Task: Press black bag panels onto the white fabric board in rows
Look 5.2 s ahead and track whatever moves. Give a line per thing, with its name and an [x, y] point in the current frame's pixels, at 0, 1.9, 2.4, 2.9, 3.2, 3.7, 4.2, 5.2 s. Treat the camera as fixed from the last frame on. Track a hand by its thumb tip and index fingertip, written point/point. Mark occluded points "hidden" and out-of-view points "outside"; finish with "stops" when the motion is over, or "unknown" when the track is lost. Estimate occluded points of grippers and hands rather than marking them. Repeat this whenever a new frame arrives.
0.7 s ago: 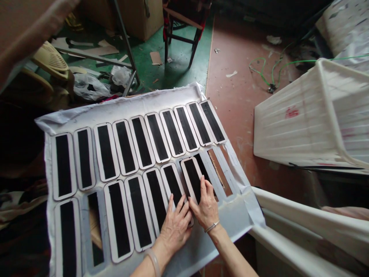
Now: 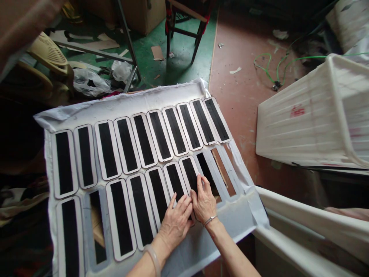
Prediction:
black bag panel with white border and gold zipper: hidden hidden [128, 248] [231, 200] [229, 181] [223, 175] [215, 174] [209, 175]

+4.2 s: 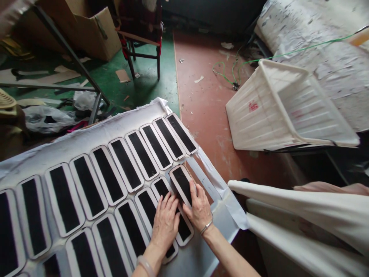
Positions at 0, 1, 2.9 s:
left hand: [175, 212]/[180, 199] [180, 205]/[176, 188] unknown
right hand: [186, 200]/[192, 180] [185, 202]/[185, 189] unknown

